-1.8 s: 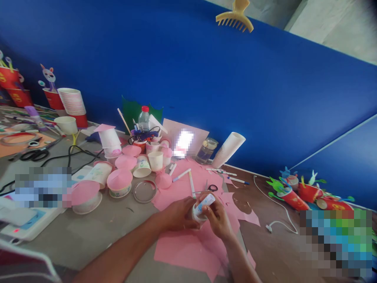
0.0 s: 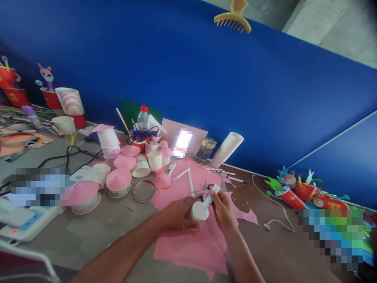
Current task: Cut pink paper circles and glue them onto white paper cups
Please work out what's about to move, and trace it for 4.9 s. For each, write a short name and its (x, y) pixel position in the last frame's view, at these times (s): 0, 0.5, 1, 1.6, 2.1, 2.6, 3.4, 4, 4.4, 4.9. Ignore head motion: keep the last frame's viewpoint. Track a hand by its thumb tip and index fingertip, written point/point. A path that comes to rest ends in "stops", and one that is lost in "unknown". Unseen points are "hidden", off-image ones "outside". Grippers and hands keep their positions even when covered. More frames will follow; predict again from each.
blue and white glue tube: (211, 196) (214, 195) (211, 196) (210, 204) (206, 203) (209, 201) (213, 204) (207, 200) (216, 199) (210, 199)
right hand: (210, 190)/(209, 195) (215, 189)/(212, 193) (209, 194)/(209, 195) (209, 201)/(207, 202) (203, 203)/(201, 201) (208, 201)/(206, 198) (206, 204)/(208, 208) (205, 200)/(204, 197) (211, 198)/(211, 199) (208, 200)/(207, 198)

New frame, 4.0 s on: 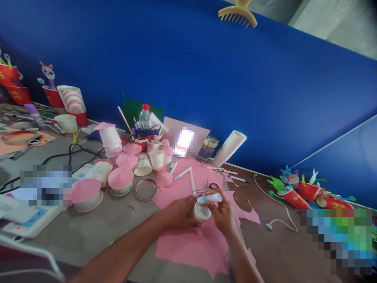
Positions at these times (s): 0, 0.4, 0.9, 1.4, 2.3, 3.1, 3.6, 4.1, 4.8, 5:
blue and white glue tube: (210, 199) (218, 198) (213, 199) (212, 209) (213, 197) (215, 200) (220, 203) (216, 197) (213, 199) (210, 201)
right hand: (207, 199)/(206, 196) (213, 197)/(213, 198) (211, 199)/(209, 197) (207, 209)/(207, 211) (210, 194)/(210, 196) (210, 199)/(210, 198) (218, 197)/(216, 203) (218, 185)/(213, 194) (212, 196)/(209, 194) (205, 201)/(204, 198)

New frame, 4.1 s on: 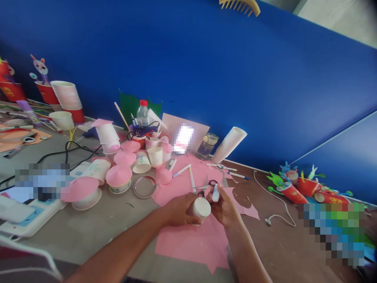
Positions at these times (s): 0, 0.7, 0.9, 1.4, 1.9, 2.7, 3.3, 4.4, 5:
white paper cup: (201, 208) (201, 209) (200, 209) (201, 209) (199, 209) (198, 208) (196, 205) (198, 208) (191, 192)
blue and white glue tube: (216, 193) (213, 196) (209, 198) (218, 200) (210, 203) (221, 203) (219, 197) (223, 192) (209, 190)
left hand: (201, 225)/(202, 203) (200, 224)/(203, 202) (201, 223)/(204, 202) (200, 225)/(202, 202) (201, 224)/(204, 203) (202, 213)/(198, 201) (199, 208)/(198, 198) (201, 212)/(199, 199) (196, 193)/(193, 186)
right hand: (218, 182)/(213, 191) (212, 193)/(209, 191) (204, 198)/(204, 195) (214, 196)/(213, 203) (205, 202)/(204, 204) (219, 200)/(217, 199) (218, 195)/(215, 195) (228, 190)/(221, 189) (205, 194)/(206, 183)

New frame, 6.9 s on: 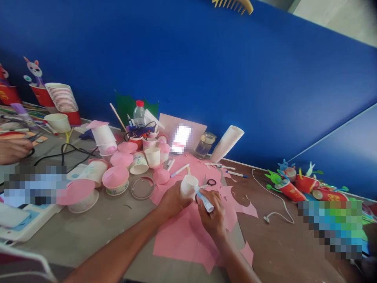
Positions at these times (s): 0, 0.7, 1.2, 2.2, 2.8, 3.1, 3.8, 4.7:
white paper cup: (188, 188) (192, 196) (190, 188) (192, 189) (189, 189) (190, 190) (193, 192) (195, 194)
blue and white glue tube: (204, 200) (216, 193) (218, 185) (210, 185) (203, 199) (210, 195) (221, 188) (215, 184)
left hand: (192, 199)/(189, 187) (196, 210)/(196, 193) (197, 200)/(193, 190) (195, 197)/(193, 185) (193, 199)/(192, 189) (193, 200)/(190, 187) (193, 206)/(192, 185) (195, 207)/(195, 186)
right hand: (201, 199)/(198, 192) (213, 193)/(209, 188) (222, 186)/(218, 176) (209, 189)/(207, 179) (200, 200)/(198, 192) (207, 196)/(203, 190) (226, 186)/(218, 183) (214, 187)/(217, 179)

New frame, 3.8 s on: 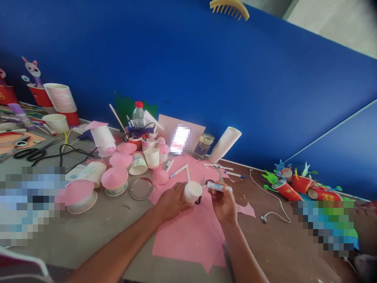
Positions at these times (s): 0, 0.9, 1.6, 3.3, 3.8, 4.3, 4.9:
white paper cup: (192, 193) (194, 194) (196, 200) hidden hidden (178, 202) (187, 190)
blue and white glue tube: (219, 188) (214, 184) (205, 184) (203, 187) stops
pink paper circle: (160, 177) (160, 177) (160, 177) (160, 177) (158, 178) (163, 171) (197, 179)
left hand: (192, 206)/(191, 185) (194, 207)/(194, 186) (193, 214)/(195, 191) unknown
right hand: (224, 186)/(216, 183) (213, 187)/(215, 179) (206, 188)/(207, 181) (173, 182)/(170, 175) (159, 179)/(158, 173) (166, 174)/(163, 165) (198, 182)/(196, 173)

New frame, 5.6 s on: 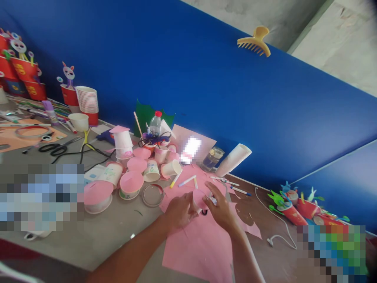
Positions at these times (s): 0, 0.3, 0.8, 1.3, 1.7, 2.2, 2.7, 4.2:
white paper cup: (195, 208) (195, 207) (197, 206) (193, 198) (196, 190) (197, 193) (204, 208) (204, 209)
pink paper circle: (199, 198) (196, 197) (200, 199) (194, 189) (193, 178) (198, 178) (208, 193) (207, 194)
left hand: (196, 212)/(194, 201) (195, 212)/(192, 201) (196, 211)/(197, 197) (197, 204)/(195, 192) (196, 191)/(192, 198) (191, 187)/(192, 198) (199, 203)/(198, 213) (198, 203)/(199, 214)
right hand: (205, 196)/(203, 183) (198, 201)/(193, 189) (213, 198)/(213, 185) (222, 198)/(216, 187) (218, 206)/(217, 193) (217, 206)/(216, 193) (220, 207)/(220, 186) (212, 207)/(209, 189)

